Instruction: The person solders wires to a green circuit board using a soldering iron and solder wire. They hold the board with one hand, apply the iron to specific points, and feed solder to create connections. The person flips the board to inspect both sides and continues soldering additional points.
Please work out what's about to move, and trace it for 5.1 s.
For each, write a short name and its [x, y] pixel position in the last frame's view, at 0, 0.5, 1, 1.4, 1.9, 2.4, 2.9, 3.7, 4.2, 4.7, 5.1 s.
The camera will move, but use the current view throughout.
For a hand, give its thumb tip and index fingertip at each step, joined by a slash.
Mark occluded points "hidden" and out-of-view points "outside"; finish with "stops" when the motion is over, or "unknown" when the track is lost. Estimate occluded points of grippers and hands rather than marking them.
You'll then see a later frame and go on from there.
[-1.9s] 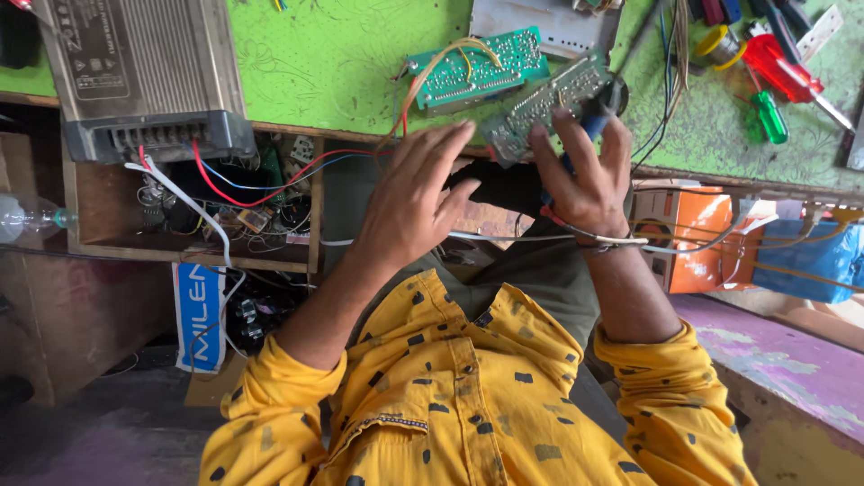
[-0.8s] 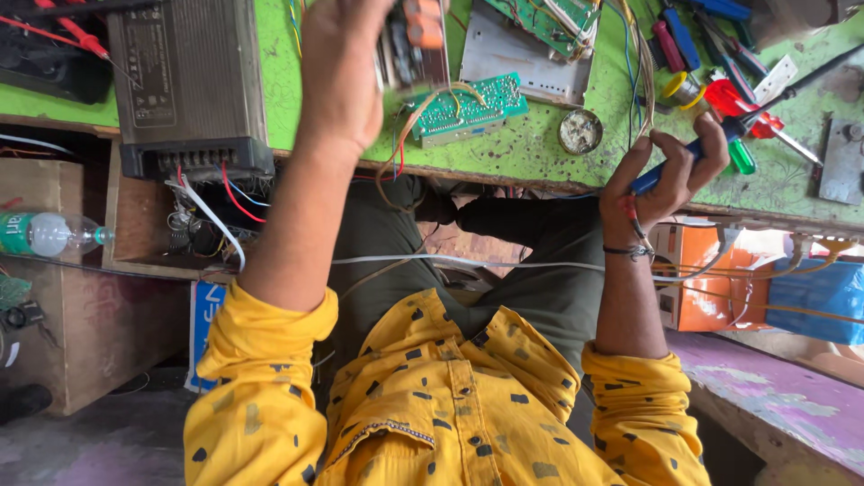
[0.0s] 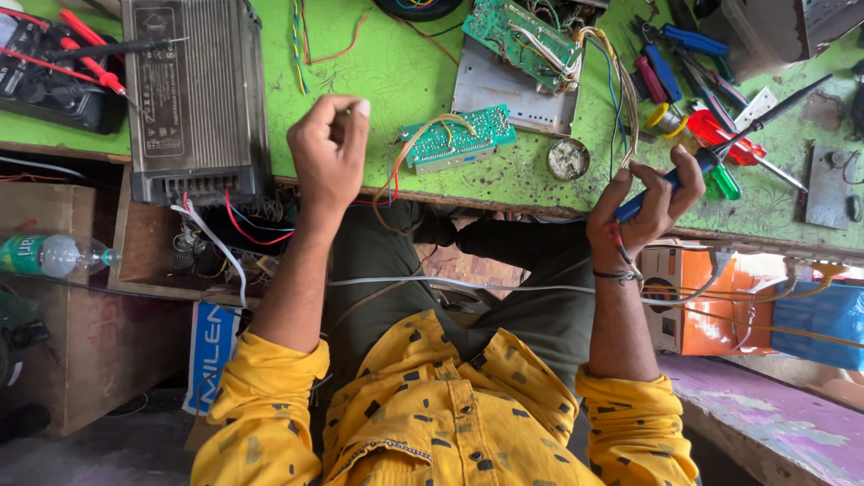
blue-handled soldering iron: [702, 161] [642, 167] [622, 159] [601, 163] [586, 164] [578, 167] [571, 169] stops
left hand: [366, 95]/[362, 103] [340, 107]/[333, 110] [345, 106]/[335, 110] [331, 111]/[321, 115] [316, 113]/[306, 117] [309, 116]/[300, 119] [305, 119]/[296, 122] [303, 120]/[294, 124] stops
right hand: [633, 172]/[637, 169] [581, 179]/[584, 174] [562, 170]/[567, 168] [546, 174]/[550, 172] [532, 174]/[536, 172] [525, 177]/[530, 175] [519, 179]/[525, 177] stops

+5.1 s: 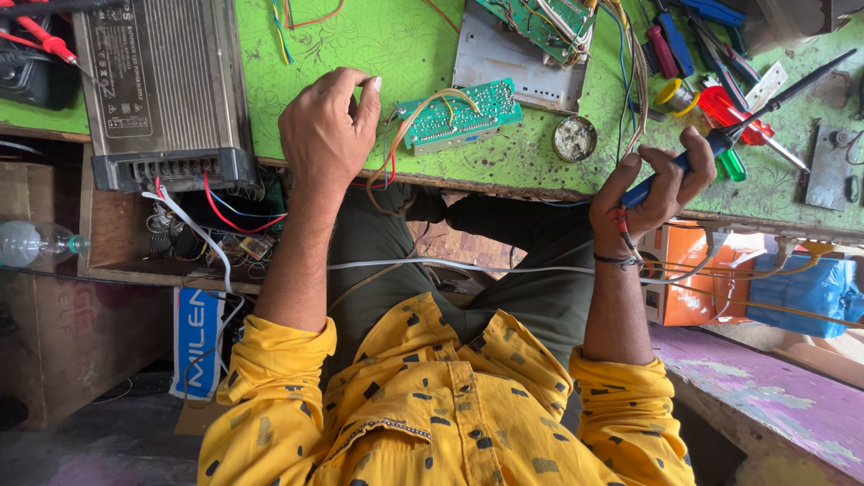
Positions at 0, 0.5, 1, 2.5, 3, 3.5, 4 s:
left hand: [376, 78]/[363, 84] [380, 75]/[367, 81] [381, 76]/[368, 82] [377, 84]/[365, 92] [375, 86]/[362, 92] [374, 87]/[361, 93] [344, 246]/[332, 252]

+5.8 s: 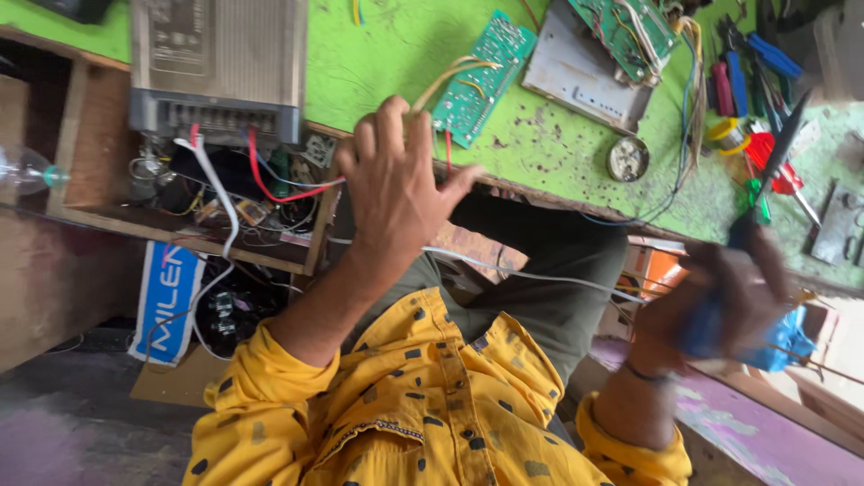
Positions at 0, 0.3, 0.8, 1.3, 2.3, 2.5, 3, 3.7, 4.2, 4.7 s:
blue-handled soldering iron: [745, 229] [769, 246] [741, 238] [629, 143] [664, 126] [690, 123] [650, 133] [642, 144] [639, 139] [643, 137]
green circuit board with yellow wires: [483, 78] [526, 89] [533, 83] [539, 75] [559, 72] [560, 71] [563, 75] [565, 73] [549, 106] [549, 106]
red power wire: [297, 197] [369, 213] [353, 194] [342, 183] [361, 183] [364, 182] [368, 189] stops
left hand: [474, 167]/[424, 119] [484, 146]/[479, 118] [488, 127]/[479, 120] [492, 118]/[484, 108] [510, 117]/[500, 108] [508, 110]/[496, 103] [500, 102]/[492, 97] [502, 105]/[493, 102] [500, 110]/[488, 108] [498, 116]/[485, 117]
right hand: [712, 259]/[746, 246] [817, 278]/[806, 262] [783, 247]/[800, 222] [667, 150]/[667, 140] [717, 129]/[707, 124] [746, 135]/[737, 121] [702, 139]/[693, 132] [665, 150]/[672, 133] [656, 144]/[656, 119] [673, 137]/[671, 124]

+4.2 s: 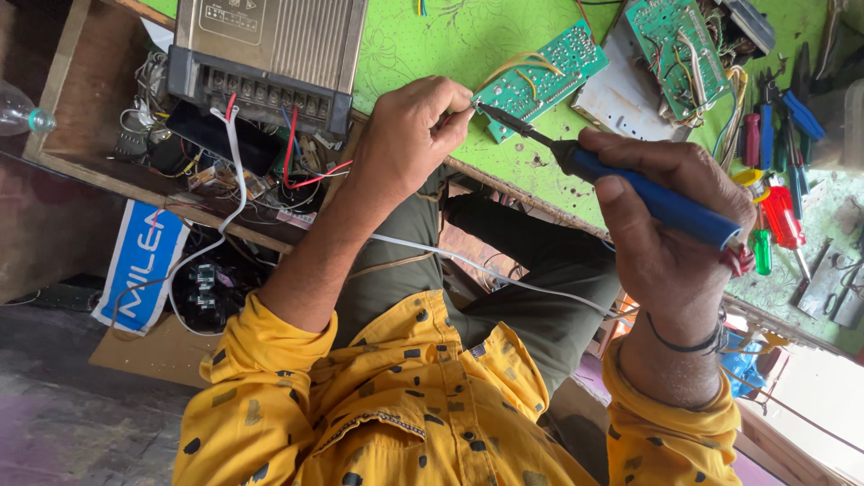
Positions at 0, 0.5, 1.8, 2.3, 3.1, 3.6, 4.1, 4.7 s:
red power wire: [311, 181] [313, 179] [392, 258] [354, 268] [405, 248] [391, 236] [370, 237] [355, 273]
left hand: [469, 115]/[457, 111] [467, 120]/[452, 119] [477, 313]/[488, 299] [425, 266]/[426, 264] [485, 280]/[495, 264] [565, 234]/[566, 216] [550, 242]/[549, 232] [545, 138]/[520, 128]
right hand: [606, 173]/[610, 148] [623, 168]/[625, 154] unknown

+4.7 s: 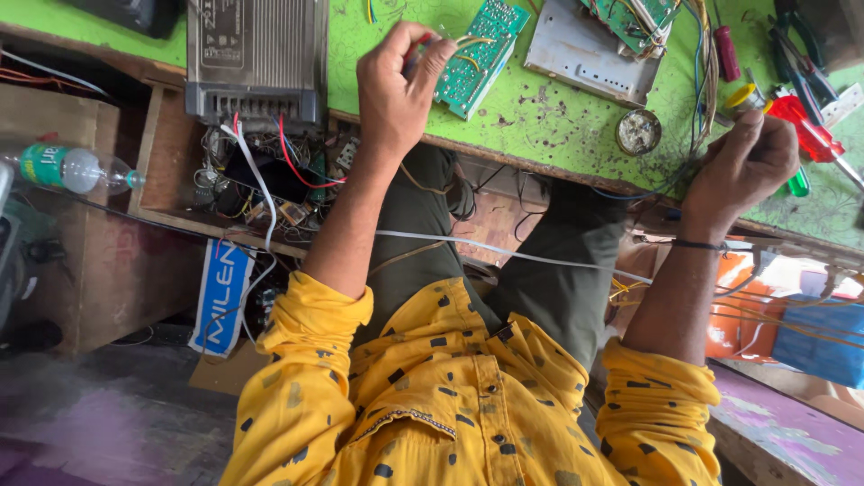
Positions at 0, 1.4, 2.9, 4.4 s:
red power wire: [321, 186] [328, 164] [323, 164] [365, 131]
grey metal chassis plate: [589, 61] [636, 12] [646, 15] [646, 15]
left hand: [455, 30]/[438, 32] [450, 24]/[450, 24] [419, 46]/[416, 53] [538, 97]/[529, 93]
right hand: [774, 81]/[749, 113] [600, 77]/[648, 39] [591, 33]/outside [604, 118]/[652, 64]

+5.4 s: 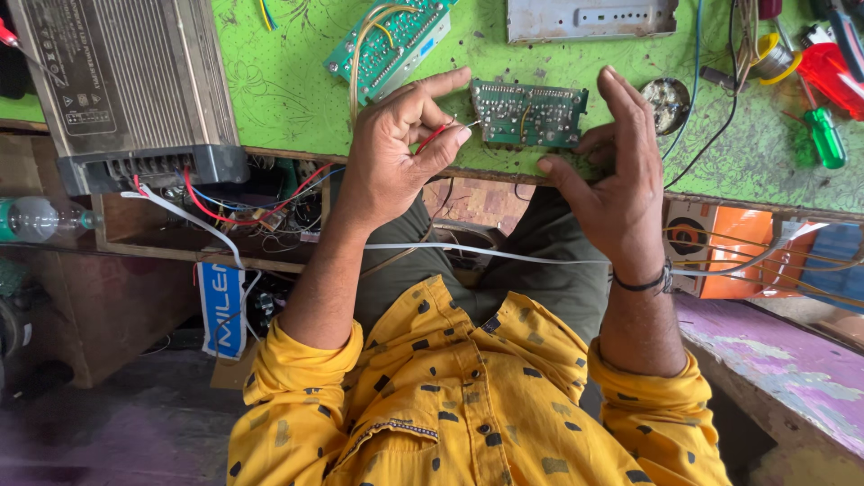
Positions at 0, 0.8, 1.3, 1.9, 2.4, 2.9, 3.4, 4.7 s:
dark circuit board with orange capacitors: [529, 115] [527, 125] [525, 118] [522, 114] [522, 114] [524, 116] [536, 124] [510, 125]
left hand: [463, 131]/[449, 129] [454, 152]/[432, 153] [446, 151]/[433, 151] [444, 147]/[432, 150] [446, 147]/[433, 148] [447, 149]/[432, 153] [442, 148]/[423, 157] [421, 124]/[414, 124]
right hand: [549, 167]/[607, 87] [572, 129]/[564, 113] [583, 104]/[561, 132] [581, 99]/[557, 130] [580, 98]/[551, 119] [584, 103]/[558, 133] [562, 88]/[545, 108] [578, 118]/[571, 110]

